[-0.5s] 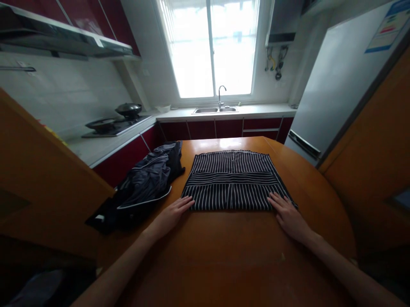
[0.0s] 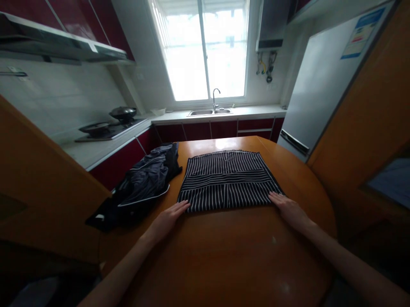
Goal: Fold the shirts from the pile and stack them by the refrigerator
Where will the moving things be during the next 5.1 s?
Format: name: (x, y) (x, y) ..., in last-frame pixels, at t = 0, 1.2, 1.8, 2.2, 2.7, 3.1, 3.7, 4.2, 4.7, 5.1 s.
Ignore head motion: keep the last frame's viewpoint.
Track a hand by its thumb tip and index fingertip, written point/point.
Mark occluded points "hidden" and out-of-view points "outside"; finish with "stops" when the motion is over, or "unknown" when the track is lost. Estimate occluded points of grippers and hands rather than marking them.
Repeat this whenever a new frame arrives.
black and white striped shirt: (227, 179) (228, 196) stops
left hand: (174, 213)/(190, 205) (190, 194)/(191, 193) (191, 187)/(190, 189) (215, 202)/(217, 190) (232, 216)/(233, 200) (207, 211)/(209, 200) (173, 238)/(170, 240) (167, 244)/(163, 246) (229, 198)/(227, 188) (201, 193)/(198, 186)
right hand: (284, 205)/(267, 197) (263, 183)/(264, 186) (263, 177)/(264, 180) (254, 187)/(251, 177) (252, 200)/(253, 188) (278, 194)/(278, 191) (299, 217)/(300, 219) (305, 218)/(306, 220) (230, 195)/(229, 185) (253, 188)/(253, 179)

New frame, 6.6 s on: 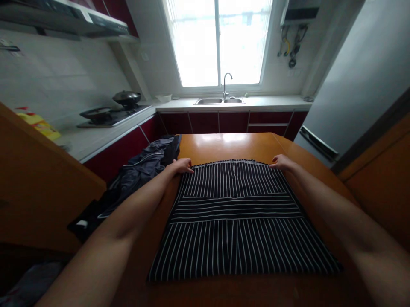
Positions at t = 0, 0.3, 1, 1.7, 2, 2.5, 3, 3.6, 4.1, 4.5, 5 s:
black and white striped shirt: (236, 208) (235, 208) (239, 232) (239, 232) (239, 232) (240, 227) (237, 224) (240, 226) (241, 228) (240, 231) (237, 234)
left hand: (194, 173)/(191, 168) (194, 172)/(191, 170) (165, 221)/(173, 218) (165, 252)/(174, 249) (165, 249)/(173, 244) (176, 208)/(178, 204) (177, 194)/(178, 197) (175, 194)/(176, 198) (188, 195)/(188, 196) (184, 196)/(186, 197) (177, 197)/(180, 197)
right hand: (268, 167)/(272, 163) (268, 168)/(270, 166) (318, 217)/(309, 213) (325, 248)/(315, 246) (324, 241)/(313, 239) (319, 214)/(308, 209) (294, 190)/(292, 192) stops

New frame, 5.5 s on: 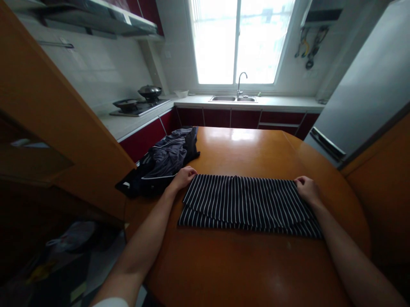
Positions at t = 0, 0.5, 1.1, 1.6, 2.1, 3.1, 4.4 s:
left hand: (196, 174)/(197, 175) (191, 170)/(193, 172) (211, 172)/(212, 164) (246, 191)/(246, 179) (201, 186)/(198, 177) (185, 194)/(184, 192) (254, 199)/(254, 187)
right hand: (296, 181)/(295, 182) (296, 180)/(295, 182) (291, 175)/(292, 172) (251, 187)/(252, 177) (293, 189)/(295, 181) (321, 206)/(317, 205) (257, 196)/(259, 184)

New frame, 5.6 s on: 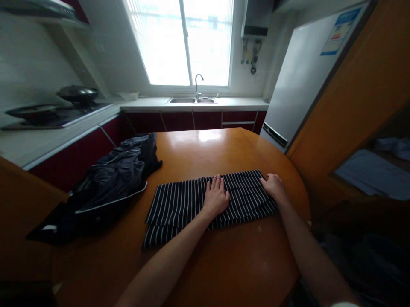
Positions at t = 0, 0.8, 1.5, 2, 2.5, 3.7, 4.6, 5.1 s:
black and white striped shirt: (214, 202) (216, 202) (219, 204) (202, 210) (192, 208) (185, 211) stops
left hand: (228, 191)/(223, 178) (234, 199)/(226, 184) (222, 191)/(216, 180) (196, 180)/(201, 174) (174, 197)/(176, 185) (164, 208)/(163, 189) (187, 201)/(186, 189) (179, 199)/(176, 188)
right hand: (260, 179)/(264, 176) (261, 183)/(261, 181) (247, 163)/(249, 167) (204, 172)/(208, 170) (172, 211)/(167, 198) (204, 176)/(204, 177) (201, 183)/(203, 179) (203, 177)/(200, 170)

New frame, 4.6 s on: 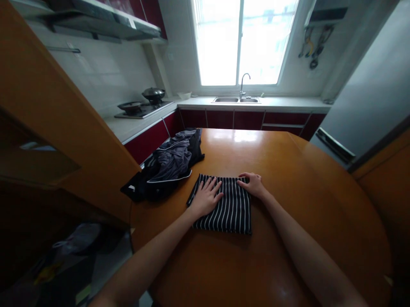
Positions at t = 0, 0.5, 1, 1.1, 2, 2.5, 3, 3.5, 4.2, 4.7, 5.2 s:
black and white striped shirt: (223, 203) (223, 203) (223, 203) (223, 203) (223, 203) (223, 203) (223, 203) (223, 203) (221, 201) (261, 194) (319, 176)
left hand: (223, 195)/(223, 183) (216, 191)/(214, 180) unknown
right hand: (238, 182)/(239, 178) (242, 177)/(239, 169) (245, 195)/(247, 182) (249, 192)/(251, 180) (215, 203)/(218, 187) (254, 177)/(255, 173) (257, 178)/(254, 175) (255, 181)/(252, 180) (245, 198)/(249, 193) (284, 191)/(284, 183) (343, 174)/(340, 169)

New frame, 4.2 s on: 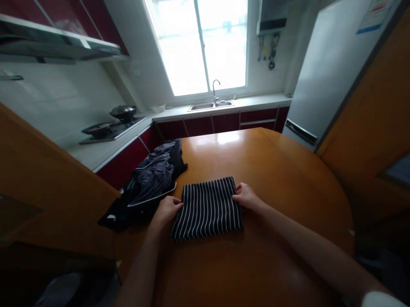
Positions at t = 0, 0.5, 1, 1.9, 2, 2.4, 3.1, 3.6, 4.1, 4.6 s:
black and white striped shirt: (208, 206) (244, 189) (291, 162) (296, 160) stops
left hand: (183, 204)/(183, 206) (222, 189)/(218, 190) (269, 162)/(266, 163) (253, 164)/(253, 168) (244, 168)/(244, 173) (222, 196)/(223, 189) (229, 191)/(232, 181) (224, 194)/(229, 189) stops
right hand: (232, 198)/(235, 192) (265, 182)/(264, 175) (309, 156)/(306, 152) (264, 177)/(268, 170) (257, 182)/(261, 174) (233, 194)/(236, 184) (230, 194)/(230, 182) (234, 195)/(230, 188) (236, 199)/(231, 193) (233, 200)/(228, 196)

